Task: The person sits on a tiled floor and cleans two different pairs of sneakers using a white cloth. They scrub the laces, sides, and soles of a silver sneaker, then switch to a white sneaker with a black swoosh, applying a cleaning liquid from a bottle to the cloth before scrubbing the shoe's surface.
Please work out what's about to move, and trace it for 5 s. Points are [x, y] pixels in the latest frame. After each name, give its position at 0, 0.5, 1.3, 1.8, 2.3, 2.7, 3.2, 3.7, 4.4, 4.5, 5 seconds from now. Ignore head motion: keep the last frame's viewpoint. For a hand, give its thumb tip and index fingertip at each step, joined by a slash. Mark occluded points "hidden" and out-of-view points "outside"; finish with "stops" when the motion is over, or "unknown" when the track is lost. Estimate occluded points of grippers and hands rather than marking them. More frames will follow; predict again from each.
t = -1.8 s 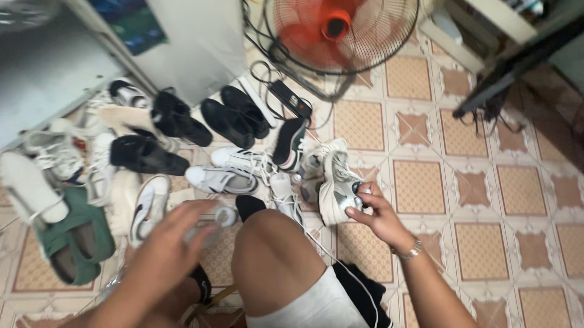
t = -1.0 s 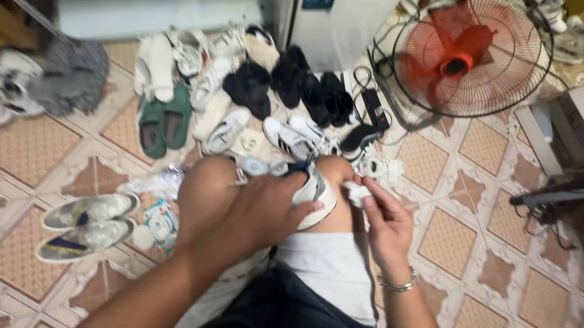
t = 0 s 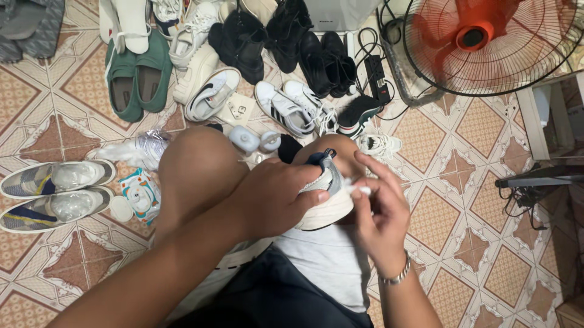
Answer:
silver and white sneaker: [315, 200] [315, 198] [318, 210] [289, 222] [275, 253] [274, 262] [258, 248] [255, 243] [252, 247] [254, 250] [258, 257]
small white cloth: [358, 190] [357, 188] [360, 206] [362, 214] [313, 249] [304, 276] [289, 279] [283, 284] [280, 275] [262, 296] [290, 315]
left hand: [326, 195]/[304, 193] [322, 191]/[302, 188] [332, 201]/[313, 192] [310, 218]/[308, 162] [262, 297]/[250, 262] [259, 305]/[251, 285] [248, 294]/[245, 274] [250, 287]/[250, 267] [249, 287]/[250, 267] [249, 289]/[238, 262] [264, 312]/[254, 285]
right hand: [352, 187]/[351, 185] [349, 190]/[347, 188] [355, 205]/[352, 201] [354, 214]/[352, 209] [322, 246]/[319, 245] [296, 274]/[298, 271] [288, 279]/[280, 276] [283, 283]/[271, 287] [288, 274]/[273, 277] [279, 286]/[264, 293] [291, 305]/[284, 309]

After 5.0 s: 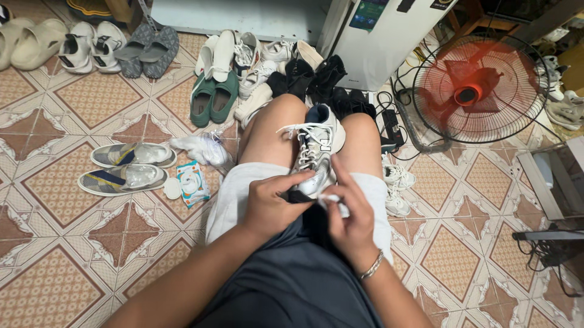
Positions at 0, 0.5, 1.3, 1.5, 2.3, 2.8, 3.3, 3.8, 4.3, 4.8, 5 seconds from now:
silver and white sneaker: [316, 150] [324, 154] [364, 162] [362, 158] [333, 183] [328, 186] [328, 183] [329, 184] [322, 183] [319, 190] [317, 191]
small white cloth: [330, 200] [341, 213] [449, 158] [441, 155] [400, 189] [389, 197] [361, 203] [386, 194] [351, 201] [365, 206] [367, 203]
left hand: [313, 199]/[311, 171] [331, 203]/[331, 169] [319, 243]/[329, 201] [312, 240]/[323, 193] [303, 208]/[310, 162] [305, 208]/[306, 167] [307, 202]/[307, 167] [306, 201]/[306, 169] [304, 202]/[303, 164] [283, 215]/[285, 180] [293, 245]/[288, 189]
right hand: [331, 195]/[328, 191] [343, 204]/[345, 204] [456, 161]/[449, 150] [448, 161]/[439, 149] [398, 187]/[398, 183] [382, 195]/[379, 191] [361, 203]/[360, 200] [379, 192]/[377, 187] [352, 204]/[353, 199] [360, 202]/[361, 199] [362, 200]/[362, 197]

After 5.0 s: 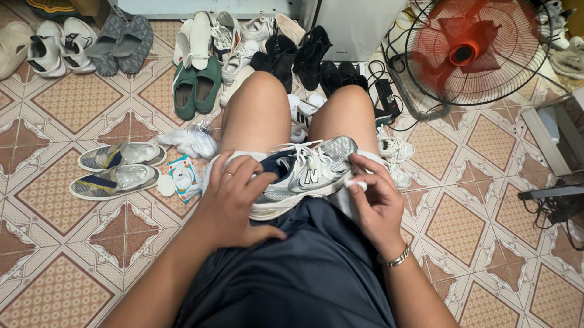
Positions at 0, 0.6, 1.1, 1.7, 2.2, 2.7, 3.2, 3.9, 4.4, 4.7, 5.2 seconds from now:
silver and white sneaker: [303, 178] [305, 174] [305, 172] [305, 175] [306, 175] [319, 166] [317, 167] [315, 169] [316, 165] [316, 171] [316, 171]
small white cloth: [356, 185] [334, 169] [324, 176] [340, 167] [340, 171] [362, 188] [338, 194] [329, 196] [353, 186] [354, 190] [344, 191]
left hand: [283, 235]/[272, 179] [296, 174]/[288, 166] [297, 176]/[289, 165] [296, 177]/[288, 167] [298, 179]/[290, 169] [313, 185]/[311, 179] [312, 176]/[313, 175] [312, 177]/[320, 174] [333, 179]/[329, 169] [312, 187]/[303, 171] [313, 188]/[305, 172]
right hand: [351, 182]/[350, 180] [330, 171]/[330, 168] [322, 179]/[319, 173] [335, 167]/[333, 162] [336, 176]/[335, 169] [357, 190]/[361, 180] [338, 198]/[335, 188] [336, 199]/[330, 188] [352, 188]/[351, 180] [350, 190]/[352, 182] [343, 193]/[343, 185]

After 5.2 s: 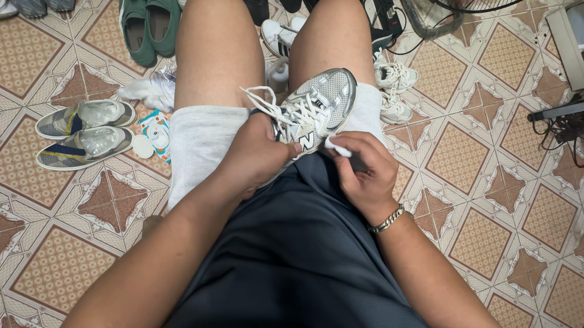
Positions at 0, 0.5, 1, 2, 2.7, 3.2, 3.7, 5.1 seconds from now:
silver and white sneaker: [303, 123] [304, 123] [302, 127] [291, 129] [279, 140] [257, 123] [253, 124] [259, 121]
small white cloth: [338, 147] [317, 152] [368, 144] [377, 121] [310, 119] [335, 128] [266, 155] [279, 153]
left hand: [301, 146]/[291, 126] [302, 147]/[290, 132] [302, 143]/[307, 129] [263, 140]/[258, 134] [267, 164]/[266, 137] [229, 122]/[218, 153] [233, 118]/[224, 150] [240, 111]/[237, 139]
right hand: [337, 149]/[336, 140] [327, 160]/[317, 146] [360, 141]/[364, 134] [377, 132]/[380, 117] [320, 123]/[316, 113] [336, 130]/[340, 117] [272, 154]/[269, 150] [281, 154]/[278, 152]

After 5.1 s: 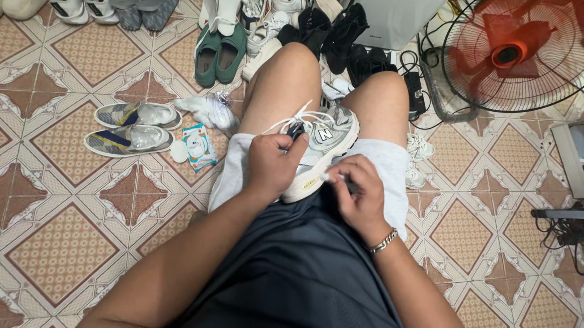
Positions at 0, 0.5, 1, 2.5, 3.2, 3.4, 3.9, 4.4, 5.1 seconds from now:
silver and white sneaker: [318, 148] [317, 148] [329, 152] [374, 147] [370, 147] [363, 149] [340, 150] [336, 151] [334, 151]
small white cloth: [330, 177] [314, 191] [358, 172] [390, 195] [390, 187] [387, 186] [354, 183] [354, 177] [340, 184]
left hand: [306, 136]/[295, 158] [305, 133]/[296, 155] [334, 135]/[330, 149] [401, 122]/[372, 144] [394, 129]/[366, 149] [382, 132]/[358, 150] [349, 148]/[337, 158] [335, 148]/[326, 159] [329, 148]/[320, 160]
right hand: [331, 178]/[330, 175] [326, 186]/[325, 182] [357, 168]/[357, 168] [396, 184]/[393, 184] [392, 182]/[390, 179] [389, 178]/[388, 177] [359, 182]/[358, 182] [353, 179]/[353, 178] [348, 184]/[349, 181]

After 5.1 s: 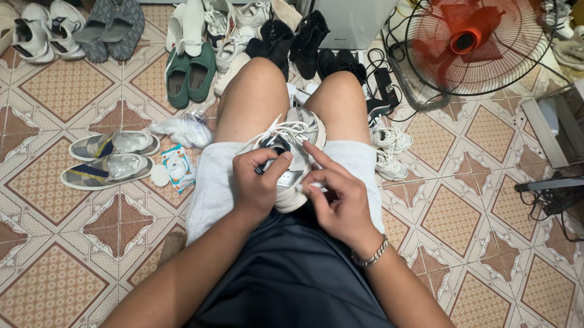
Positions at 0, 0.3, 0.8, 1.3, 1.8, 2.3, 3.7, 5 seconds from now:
silver and white sneaker: [296, 157] [296, 157] [294, 159] [296, 159] [309, 160] [351, 147] [336, 159] [338, 154]
small white cloth: [306, 188] [309, 191] [327, 170] [319, 171] [345, 170] [376, 170] [371, 166] [399, 167]
left hand: [289, 155]/[284, 167] [288, 156]/[283, 168] [278, 152]/[278, 167] [288, 160]/[284, 172] [306, 138]/[304, 164] [381, 149]/[375, 137] [375, 143]/[366, 146] [343, 161]/[350, 152]
right hand: [313, 187]/[313, 184] [309, 185]/[309, 183] [326, 167]/[325, 166] [311, 171]/[313, 170] [336, 168]/[337, 167] [385, 173]/[387, 169] [372, 165]/[376, 163] [395, 166]/[396, 160]

